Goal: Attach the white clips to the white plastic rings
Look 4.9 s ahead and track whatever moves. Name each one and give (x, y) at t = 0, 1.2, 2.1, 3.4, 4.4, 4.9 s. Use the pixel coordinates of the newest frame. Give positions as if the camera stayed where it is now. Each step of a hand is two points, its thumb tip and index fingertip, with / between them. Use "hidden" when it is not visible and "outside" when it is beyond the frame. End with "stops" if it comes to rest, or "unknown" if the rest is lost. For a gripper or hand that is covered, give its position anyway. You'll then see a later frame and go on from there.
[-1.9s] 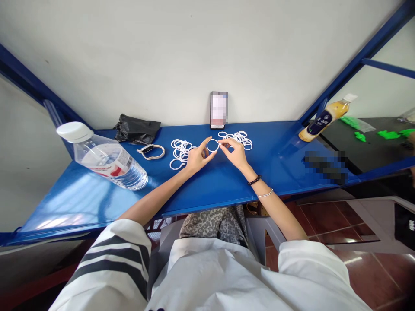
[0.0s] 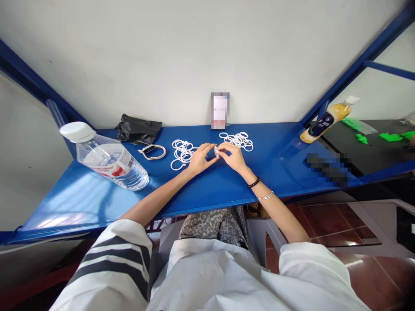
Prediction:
right hand: (216, 151)/(215, 152) (217, 148)/(216, 149) (216, 150)/(215, 152) (220, 146)/(217, 143) stops

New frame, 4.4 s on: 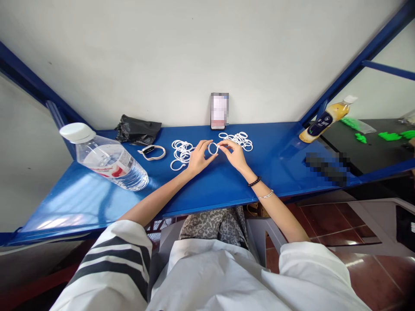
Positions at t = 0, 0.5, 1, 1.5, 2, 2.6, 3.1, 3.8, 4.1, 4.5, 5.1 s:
left hand: (217, 154)/(214, 141) (214, 153)/(212, 143) (215, 153)/(213, 144) (214, 149)/(214, 149) (209, 144)/(211, 150) (218, 153)/(213, 144) (219, 154)/(215, 147) (218, 154)/(213, 143) (217, 155)/(213, 143) (215, 156)/(214, 144) (217, 151)/(218, 147)

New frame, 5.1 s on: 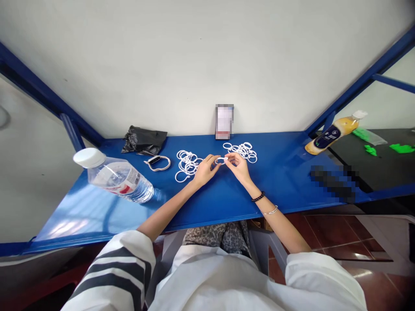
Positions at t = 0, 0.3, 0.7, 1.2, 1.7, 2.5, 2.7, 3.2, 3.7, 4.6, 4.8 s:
left hand: (221, 163)/(222, 158) (225, 160)/(225, 162) (221, 162)/(221, 163) (223, 166)/(224, 166) (220, 159)/(219, 163) (222, 162)/(221, 164) (222, 162)/(221, 164) (221, 160)/(220, 160) (220, 160)/(218, 159) (224, 164)/(220, 162) (226, 165)/(222, 165)
right hand: (225, 160)/(225, 157) (228, 157)/(227, 154) (227, 157)/(226, 152) (223, 160)/(222, 161) (223, 162)/(220, 163) (228, 158)/(222, 157) (229, 157)/(224, 157) (227, 158)/(226, 152) (224, 159)/(223, 157) (226, 159)/(223, 150) (226, 159)/(223, 149)

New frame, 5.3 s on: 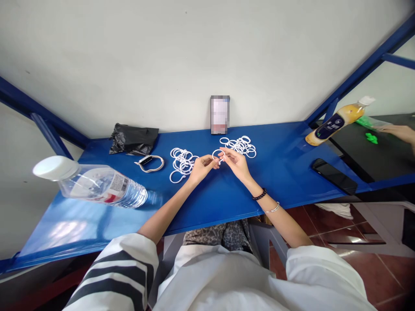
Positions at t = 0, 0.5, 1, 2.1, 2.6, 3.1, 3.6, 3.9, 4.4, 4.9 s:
white plastic ring: (218, 155) (218, 156) (219, 157) (218, 155) (236, 149) hidden hidden hidden hidden hidden
white plastic ring: hidden hidden hidden hidden hidden hidden (206, 154) (215, 159) (218, 157) (218, 156)
left hand: (220, 159)/(219, 162) (219, 157)/(217, 161) (217, 157)/(216, 157) (219, 162)/(221, 163) (202, 153)/(203, 150) (188, 154)/(196, 148) (209, 152)/(212, 151) (215, 156)/(215, 154) (216, 158)/(217, 151) (218, 160)/(218, 161)
right hand: (223, 155)/(219, 148) (224, 154)/(220, 149) (223, 154)/(220, 150) (218, 161)/(216, 146) (235, 147)/(234, 145) (239, 148)/(243, 139) (228, 154)/(226, 143) (216, 164)/(214, 156) (223, 155)/(221, 156) (224, 156)/(222, 150)

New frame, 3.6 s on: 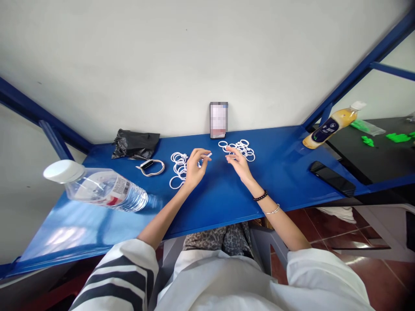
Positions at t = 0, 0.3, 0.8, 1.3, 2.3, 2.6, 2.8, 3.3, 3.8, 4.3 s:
white plastic ring: (206, 157) (214, 162) (217, 160) stops
left hand: (208, 156)/(211, 155) (214, 160)/(214, 158) (215, 161)/(216, 155) (217, 164)/(217, 164) (216, 160)/(217, 157) (216, 159)/(215, 161) (217, 160)/(216, 163) (215, 159)/(217, 165) (221, 164)/(218, 169) (221, 167)/(216, 158)
right hand: (227, 157)/(224, 147) (215, 167)/(213, 160) (221, 159)/(220, 159) (223, 160)/(221, 154) (219, 159)/(219, 164) (219, 159)/(219, 165) (223, 156)/(222, 164) (224, 155)/(221, 162) (224, 155)/(220, 159) (225, 155)/(221, 155)

